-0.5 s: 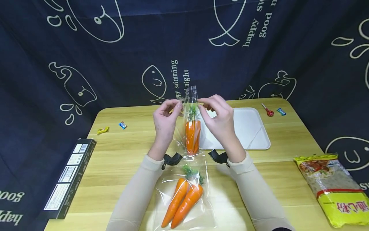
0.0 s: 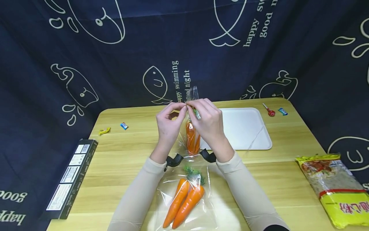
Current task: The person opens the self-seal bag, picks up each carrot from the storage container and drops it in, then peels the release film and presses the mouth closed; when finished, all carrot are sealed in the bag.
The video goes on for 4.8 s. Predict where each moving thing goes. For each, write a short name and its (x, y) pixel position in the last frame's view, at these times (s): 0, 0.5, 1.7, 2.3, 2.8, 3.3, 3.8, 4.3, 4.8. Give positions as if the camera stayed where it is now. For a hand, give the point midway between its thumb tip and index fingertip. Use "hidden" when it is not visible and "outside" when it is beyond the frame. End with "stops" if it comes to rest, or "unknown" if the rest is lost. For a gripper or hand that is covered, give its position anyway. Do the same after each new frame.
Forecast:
clear self-seal bag with two carrots: (193, 127) (192, 128) (195, 127) (188, 128) (185, 128) (185, 128) (185, 128) (193, 128) (195, 127)
thin clear release film strip: hidden hidden (213, 97) (253, 99) (242, 122) stops
left hand: (189, 106) (192, 109) (171, 101) (164, 98) (168, 99) (170, 100) (168, 100) (171, 98) (176, 104)
right hand: (190, 104) (196, 107) (245, 94) (282, 101) (271, 120) (250, 97) (199, 102) (212, 103) (218, 102)

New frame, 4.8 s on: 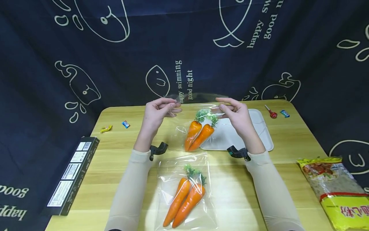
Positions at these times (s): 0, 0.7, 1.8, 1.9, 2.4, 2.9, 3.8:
left hand: (179, 104) (178, 109) (191, 108) (193, 109) (191, 108) (190, 108) unknown
right hand: (221, 103) (224, 107) (203, 108) (203, 108) (210, 109) (225, 108) unknown

